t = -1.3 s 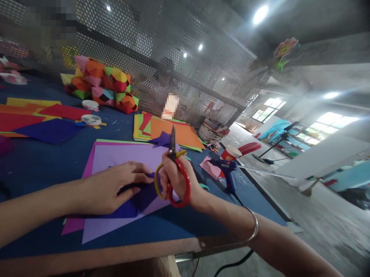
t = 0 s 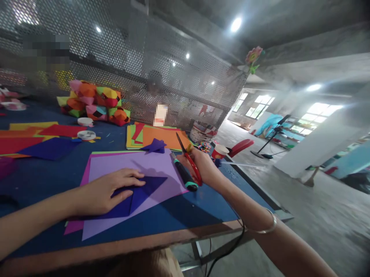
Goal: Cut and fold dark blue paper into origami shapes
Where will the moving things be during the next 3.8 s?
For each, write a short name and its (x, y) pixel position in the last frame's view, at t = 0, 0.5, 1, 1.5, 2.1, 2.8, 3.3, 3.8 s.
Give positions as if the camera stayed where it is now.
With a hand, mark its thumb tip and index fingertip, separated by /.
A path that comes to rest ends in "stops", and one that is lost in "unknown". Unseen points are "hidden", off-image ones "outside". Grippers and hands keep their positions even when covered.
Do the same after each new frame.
red and yellow scissors: (189, 158) (204, 202) (214, 191) stops
folded dark blue paper: (134, 195) (130, 194) (129, 185) (150, 150) (139, 148) (142, 144) (144, 141) (150, 143)
left hand: (131, 191)/(146, 187) (129, 190)/(142, 169) (129, 183)/(138, 163) (152, 143)/(145, 152) (139, 153)/(139, 147) unknown
right hand: (175, 159)/(184, 161) (200, 182)/(188, 176) (133, 197)/(139, 182) (155, 152)/(151, 156) (157, 160)/(149, 152) (153, 161)/(147, 158) (153, 152)/(153, 152) (155, 149)/(161, 153)

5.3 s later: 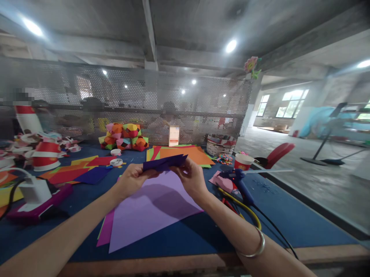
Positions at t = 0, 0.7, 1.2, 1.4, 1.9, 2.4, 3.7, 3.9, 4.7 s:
folded dark blue paper: (165, 162) (154, 158) (150, 157) (152, 157) (152, 160) (159, 169) (164, 174) (164, 176) (168, 177)
left hand: (160, 175)/(159, 170) (156, 169)/(155, 169) (152, 167)/(152, 164) (154, 167)/(155, 165) (156, 167)/(155, 167) (161, 176)/(162, 170) (173, 184)/(159, 197) (172, 184)/(158, 197) (174, 193)/(158, 198)
right hand: (169, 166)/(173, 167) (162, 167)/(168, 175) (162, 170)/(162, 177) (165, 167)/(165, 177) (164, 168)/(168, 179) (174, 158)/(165, 161) (178, 162)/(176, 165) (173, 167)/(176, 167) (172, 172)/(177, 167)

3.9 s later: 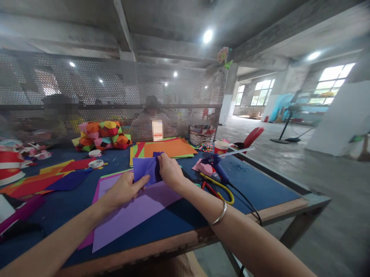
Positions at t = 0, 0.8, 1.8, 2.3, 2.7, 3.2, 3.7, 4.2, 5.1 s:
red and yellow scissors: (215, 188) (215, 188) (215, 188) (215, 188) (214, 186) (212, 184) (145, 185) (147, 188) (160, 173)
folded dark blue paper: (147, 170) (151, 171) (147, 203) (148, 205) (149, 202) (149, 204) (139, 208) (141, 213) (150, 208)
left hand: (155, 177)/(141, 191) (156, 185)/(142, 193) (148, 191)/(149, 193) (150, 201)/(151, 205) (151, 202)/(158, 190) (152, 204)/(161, 193) (153, 203)/(154, 210) (151, 203)/(155, 208) (152, 203)/(160, 195)
right hand: (156, 160)/(159, 161) (156, 166)/(160, 161) (147, 189)/(148, 180) (151, 189)/(152, 179) (193, 175)/(187, 173) (207, 187)/(204, 175) (132, 188)/(143, 195) (133, 200)/(143, 198) (149, 175)/(160, 177)

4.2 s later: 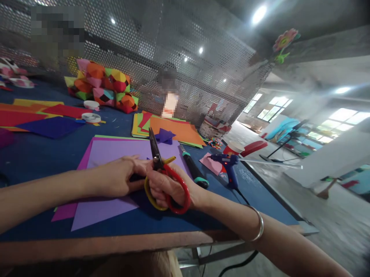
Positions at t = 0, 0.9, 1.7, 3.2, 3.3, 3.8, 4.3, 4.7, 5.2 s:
red and yellow scissors: (162, 171) (180, 157) (178, 161) (166, 171) (159, 176) (184, 154) (252, 179) (232, 193) (219, 183)
folded dark blue paper: (139, 192) (148, 188) (148, 189) (141, 190) (138, 193) (149, 185) (160, 153) (148, 183) (146, 183)
left hand: (153, 185)/(155, 191) (151, 184)/(161, 177) (152, 185)/(160, 180) (152, 183)/(156, 187) (154, 183)/(152, 191) (150, 183)/(160, 175) (145, 145)/(162, 151) (153, 181)/(162, 174) (149, 182)/(161, 175)
right hand: (140, 181)/(148, 179) (164, 155)/(172, 159) (159, 161)/(167, 165) (144, 171)/(157, 179) (135, 181)/(151, 190) (165, 153)/(176, 159) (227, 178)/(239, 172) (232, 193)/(231, 189) (220, 181)/(216, 179)

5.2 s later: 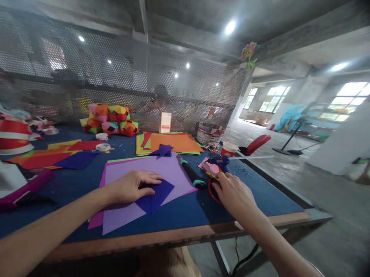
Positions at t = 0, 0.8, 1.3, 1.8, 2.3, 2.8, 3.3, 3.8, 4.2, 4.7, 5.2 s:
red and yellow scissors: (213, 183) (225, 186) stops
black and green utility knife: (191, 172) (191, 172) (191, 172) (191, 172) (186, 168) (187, 169) (187, 168) (188, 165) (183, 165) stops
left hand: (154, 192)/(164, 185) (151, 193)/(162, 186) (151, 193)/(161, 186) (152, 191)/(161, 184) (156, 194)/(165, 186) (153, 192)/(164, 179) (152, 172)/(152, 172) (160, 195)/(159, 170) (159, 195)/(160, 169) (159, 189)/(159, 169) (160, 177)/(154, 166)
right hand: (216, 181)/(214, 180) (176, 172)/(172, 168) (176, 173)/(172, 169) (178, 171)/(174, 167) (180, 169)/(176, 165) (182, 168)/(179, 164) (185, 172)/(186, 165) (189, 167)/(185, 160) (186, 166)/(180, 158) (183, 166)/(177, 160) (180, 167)/(174, 162)

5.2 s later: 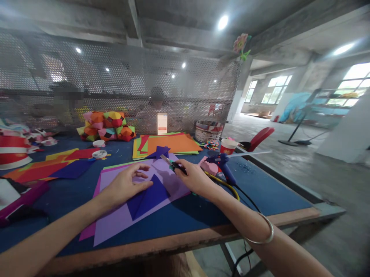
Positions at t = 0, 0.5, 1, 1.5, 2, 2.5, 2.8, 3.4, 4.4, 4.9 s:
folded dark blue paper: (147, 196) (151, 195) (148, 197) (154, 208) (162, 214) (163, 216) (162, 216) (164, 206) stops
black and green utility knife: (179, 168) (179, 169) (201, 203) outside outside outside outside outside outside outside
left hand: (154, 181)/(150, 170) (159, 200)/(160, 176) (155, 191)/(158, 171) (161, 202)/(164, 182) (167, 210)/(181, 203) (172, 212)/(185, 206) (171, 211)/(185, 206) (168, 201)/(179, 193) stops
right hand: (176, 169)/(171, 165) (176, 169)/(170, 166) (190, 192)/(182, 188) (198, 245)/(187, 233) (209, 265)/(188, 239) (204, 259)/(182, 230) (205, 267)/(179, 234) (205, 243)/(184, 218) (205, 247)/(182, 223) (200, 251)/(180, 225)

